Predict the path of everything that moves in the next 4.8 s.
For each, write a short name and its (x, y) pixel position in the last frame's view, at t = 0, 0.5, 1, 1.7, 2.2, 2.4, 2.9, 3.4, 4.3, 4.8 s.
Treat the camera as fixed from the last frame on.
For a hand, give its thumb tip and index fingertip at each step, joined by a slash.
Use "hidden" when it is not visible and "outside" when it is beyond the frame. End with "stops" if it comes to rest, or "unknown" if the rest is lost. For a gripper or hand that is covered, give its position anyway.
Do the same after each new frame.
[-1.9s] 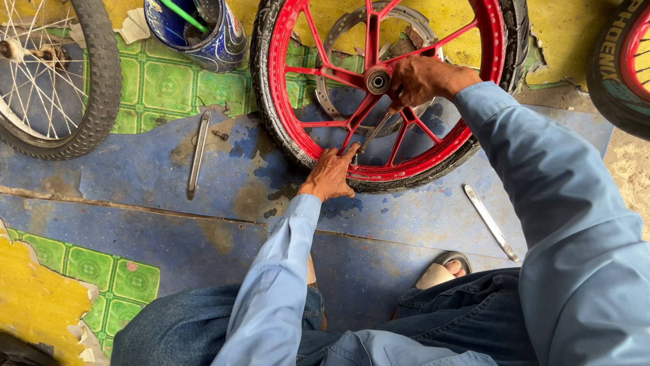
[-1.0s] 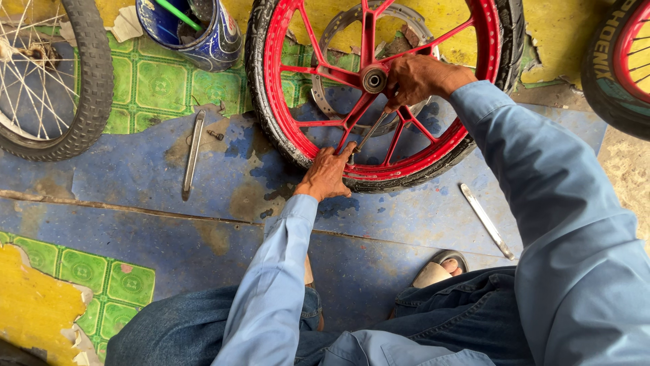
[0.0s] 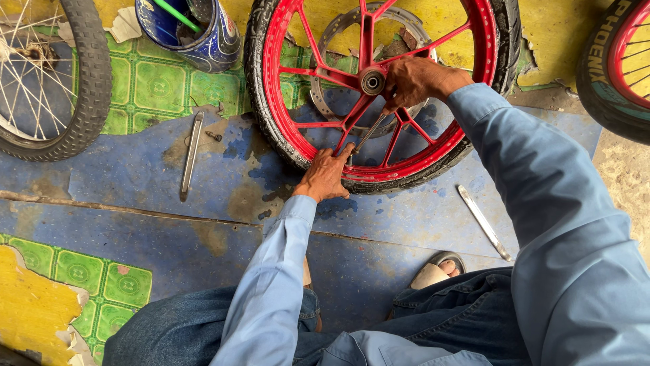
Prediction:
metal air inflator chuck with green coiled hose: (376, 124) (378, 125) (378, 123) (376, 124) (374, 126) (373, 127) (374, 127) (376, 127) (378, 126) (389, 130)
right hand: (386, 115)/(389, 105) (389, 113)/(394, 106) (389, 111)/(393, 103) (386, 113)/(392, 107) (384, 114)/(389, 107) (383, 115)/(387, 109) (385, 116)/(390, 108) (388, 115)/(393, 103) (389, 113)/(392, 101) (403, 129)/(407, 124)

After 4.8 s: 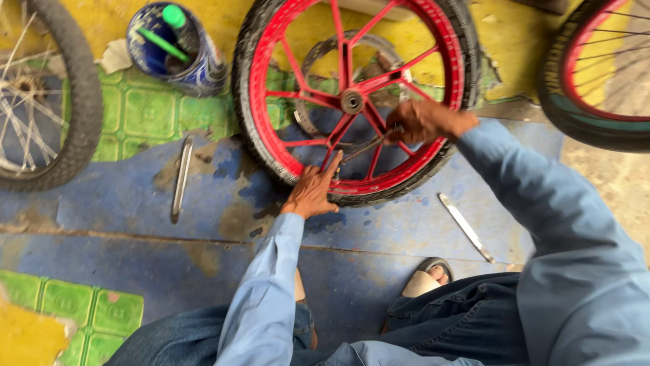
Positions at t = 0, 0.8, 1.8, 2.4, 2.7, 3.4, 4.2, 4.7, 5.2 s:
metal air inflator chuck with green coiled hose: (372, 144) (507, 83) (477, 172) (475, 172) (474, 173) (468, 177) (467, 178) (473, 183) (475, 185)
left hand: (337, 212)/(338, 150) (335, 203)/(332, 169) (327, 167)/(314, 147) (320, 190)/(316, 177) (387, 210)/(380, 191) (345, 197)/(335, 191) (361, 197)/(354, 191) (323, 160)/(312, 159) (280, 95)/(259, 57)
right hand: (385, 142)/(388, 137) (505, 80)/(478, 97) (472, 191)/(462, 201) (474, 192)/(461, 201) (473, 194)/(460, 204) (469, 197)/(456, 206) (466, 199)/(454, 209) (473, 203)/(460, 212) (475, 205)/(463, 214)

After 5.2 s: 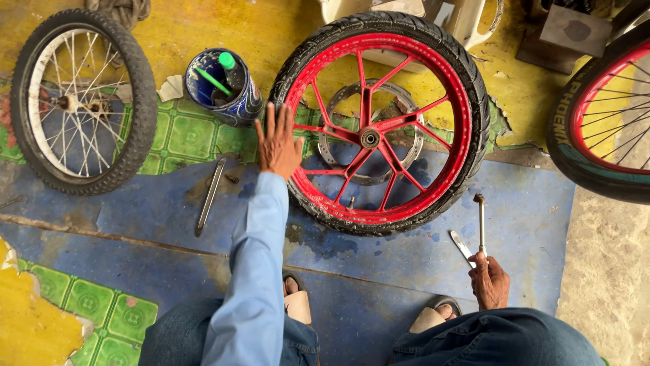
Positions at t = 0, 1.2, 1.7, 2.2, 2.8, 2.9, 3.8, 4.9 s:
metal air inflator chuck with green coiled hose: (481, 234) (468, 235) (468, 238) (469, 239) (467, 237) (467, 237) (484, 246) (466, 242)
left hand: (301, 139)/(287, 107) (288, 164)/(264, 148) (287, 162)/(262, 146) (286, 162)/(261, 146) (285, 161)/(259, 146) (285, 162)/(260, 147) (443, 157)/(459, 135) (292, 135)/(274, 119)
right hand: (481, 253)/(470, 262) (467, 255)/(458, 263) (467, 258)/(458, 266) (468, 259)/(458, 267) (467, 257)/(456, 266) (467, 257)/(456, 265) (482, 264)/(469, 272) (466, 263)/(457, 270)

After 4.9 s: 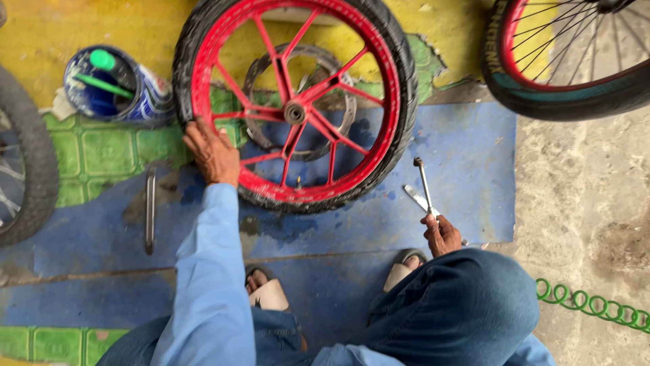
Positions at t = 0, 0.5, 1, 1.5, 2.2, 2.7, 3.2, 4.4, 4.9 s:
metal air inflator chuck with green coiled hose: (427, 194) (421, 216) (423, 242) (425, 243) (420, 242) (423, 227) (413, 228) (410, 229) (424, 232)
left hand: (222, 129)/(197, 116) (243, 164)/(231, 154) (281, 166)/(272, 168) (280, 164)/(272, 171) (278, 164)/(270, 172) (277, 166)/(270, 172) (278, 166)/(270, 174) (279, 166)/(271, 174) (293, 140)/(280, 158)
right hand: (429, 216)/(424, 223) (417, 230)/(424, 236) (418, 236)/(426, 241) (418, 239)/(425, 243) (414, 240)/(424, 242) (418, 239)/(430, 240) (410, 244)/(420, 247) (406, 245)/(418, 246) (415, 231)/(424, 236)

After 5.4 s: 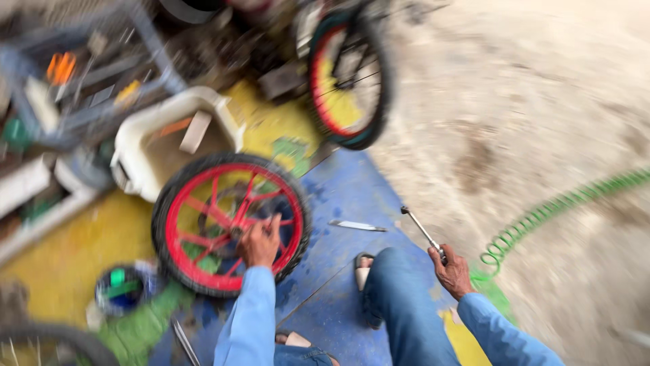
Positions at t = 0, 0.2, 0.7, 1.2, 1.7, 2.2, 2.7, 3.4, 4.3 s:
metal air inflator chuck with green coiled hose: (427, 236) (480, 256) outside outside outside outside outside outside hidden
left hand: (277, 215)/(268, 223) (292, 226)/(278, 237) (459, 149)/(422, 157) outside/(635, 30) outside outside outside outside outside
right hand: (429, 249)/(436, 250) (486, 275)/(489, 274) outside outside outside outside outside outside outside

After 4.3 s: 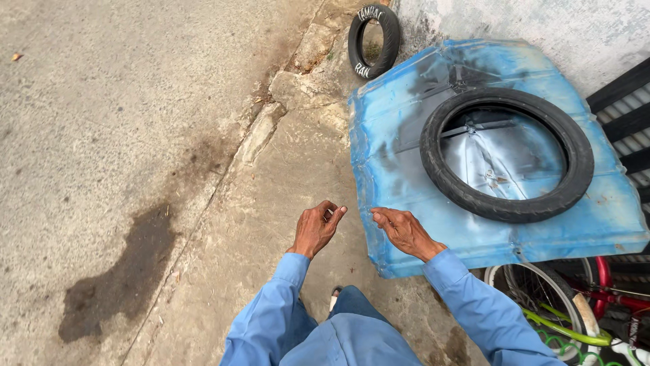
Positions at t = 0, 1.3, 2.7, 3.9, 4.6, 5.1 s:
left hand: (345, 209)/(335, 212) (341, 73)/(337, 77) (366, 44)/(361, 49) (387, 44)/(385, 48) (378, 183)/(392, 185) (381, 295)/(396, 298)
right hand: (375, 217)/(372, 211) (350, 74)/(350, 81) (417, 112)/(416, 115) (418, 77)/(414, 75) (333, 212)/(333, 215) (343, 284)/(341, 287)

